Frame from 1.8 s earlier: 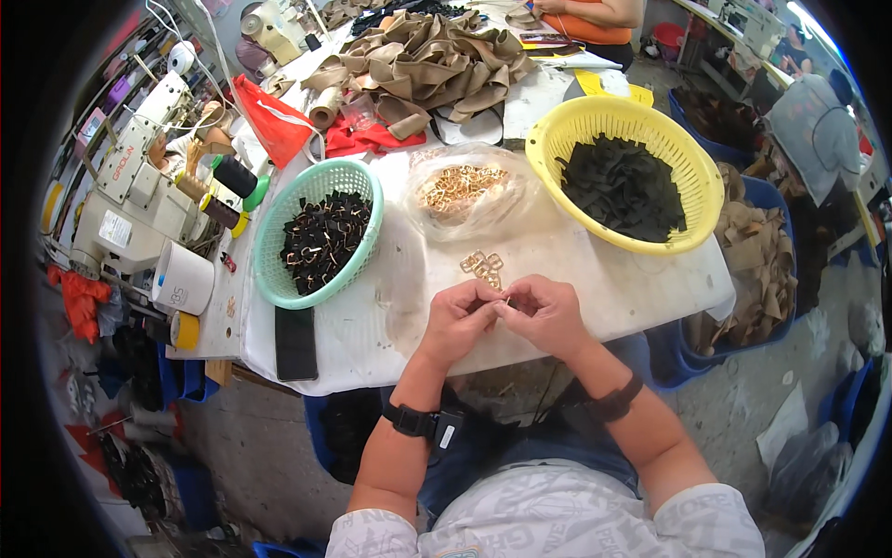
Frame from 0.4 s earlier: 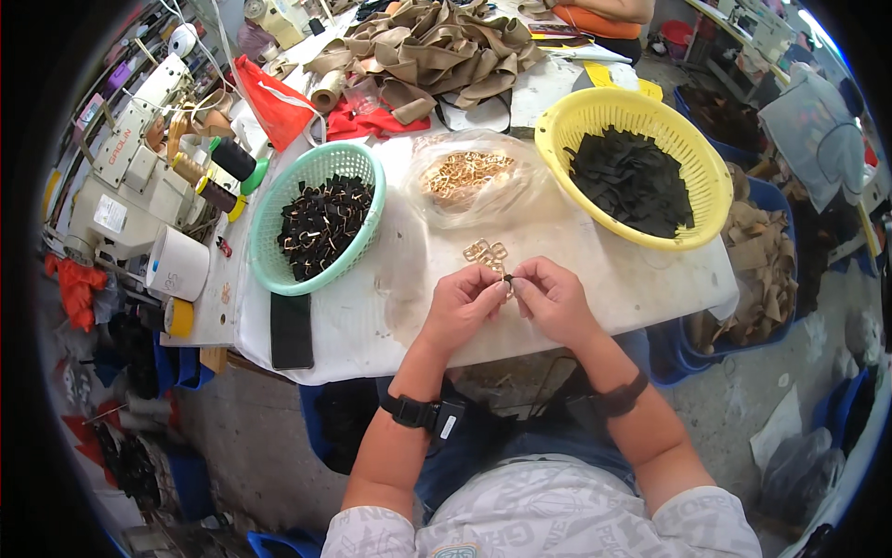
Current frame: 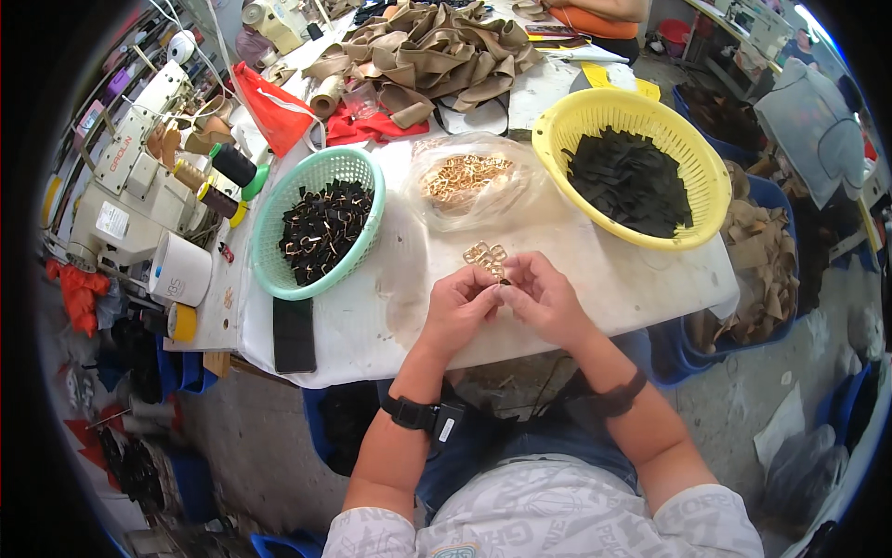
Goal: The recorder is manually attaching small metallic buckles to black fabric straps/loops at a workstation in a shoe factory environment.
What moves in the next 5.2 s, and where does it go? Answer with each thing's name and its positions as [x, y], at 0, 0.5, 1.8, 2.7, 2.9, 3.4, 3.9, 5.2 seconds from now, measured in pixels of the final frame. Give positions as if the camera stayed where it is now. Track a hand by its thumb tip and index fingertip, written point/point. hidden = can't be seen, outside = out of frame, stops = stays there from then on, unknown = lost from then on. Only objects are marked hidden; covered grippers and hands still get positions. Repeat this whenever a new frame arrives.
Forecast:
gold buckle with black fabric loop: [503, 282] [503, 292] [513, 300] [514, 297] [513, 296] [511, 297] [509, 280] [509, 272]
left hand: [502, 287]/[500, 288] [506, 299]/[504, 302] [506, 301]/[499, 306] [511, 295]/[507, 297] [509, 292]/[505, 295] [508, 294]/[501, 299] [505, 277]/[502, 284] [504, 275]/[502, 282]
right hand: [506, 285]/[505, 279] [501, 301]/[509, 295] [521, 294]/[514, 294] [523, 295]/[518, 304] [522, 293]/[517, 302] [520, 299]/[516, 305] [519, 286]/[515, 278] [520, 281]/[522, 272]

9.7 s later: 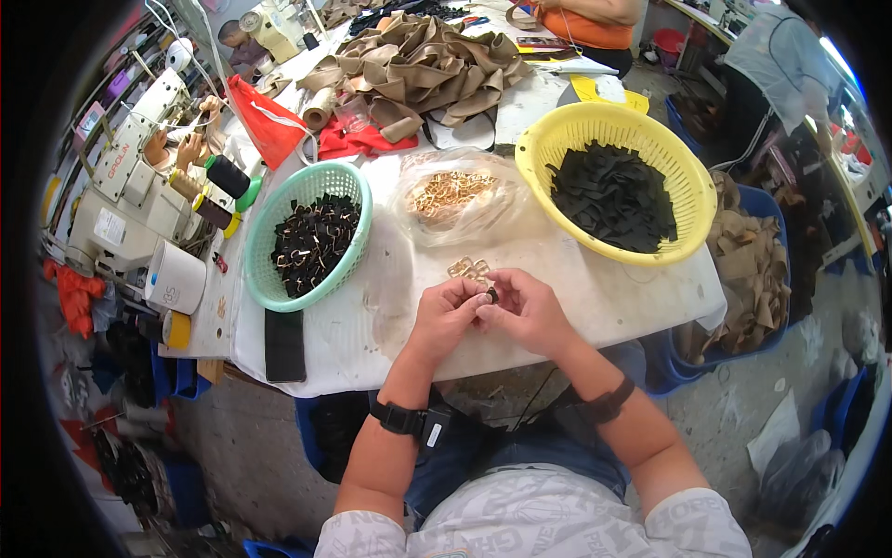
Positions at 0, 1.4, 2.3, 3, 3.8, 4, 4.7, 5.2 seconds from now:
gold buckle with black fabric loop: [491, 294] [494, 301] [495, 298] [496, 298] [493, 295] [493, 295] [488, 286] [311, 251]
left hand: [486, 295]/[489, 295] [484, 299]/[485, 306] [481, 286]/[485, 301] [482, 290]/[484, 297] [484, 291]/[482, 295] [484, 291]/[482, 295] [470, 283]/[470, 288] [309, 244]/[304, 262]
right hand: [489, 299]/[490, 287] [499, 311]/[500, 300] [495, 310]/[498, 290] [500, 308]/[501, 293] [502, 303]/[508, 296] [501, 304]/[506, 296] [496, 304]/[502, 280] [498, 301]/[503, 280]

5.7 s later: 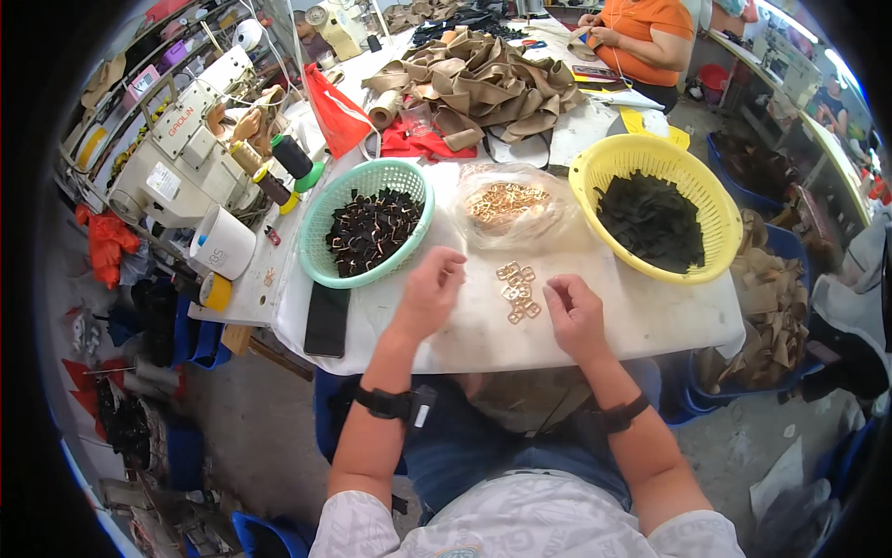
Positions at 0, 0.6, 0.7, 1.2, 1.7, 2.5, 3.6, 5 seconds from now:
short black fabric strap: hidden hidden hidden hidden [565, 305] hidden [532, 296] [526, 272]
left hand: [457, 265]/[458, 273] [481, 269]/[483, 270] [486, 272]/[487, 269] [485, 273]/[486, 272] [499, 279]/[496, 269] [487, 272]/[489, 269] [494, 278]/[503, 288] [504, 284]/[506, 288]
right hand: [547, 294]/[552, 286] [670, 233]/[667, 228] [672, 220]/[667, 215] [648, 208]/[648, 209] [585, 296]/[581, 299] [530, 282]/[528, 271] [514, 295]/[516, 276] [520, 288]/[523, 285]

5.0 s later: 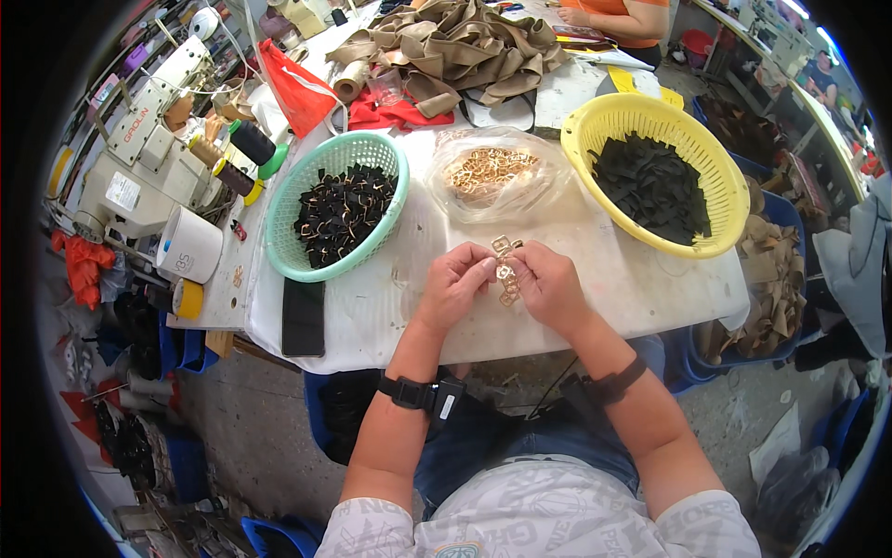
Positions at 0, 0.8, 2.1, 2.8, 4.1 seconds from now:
short black fabric strap: [517, 248] [531, 266] [525, 274] hidden hidden

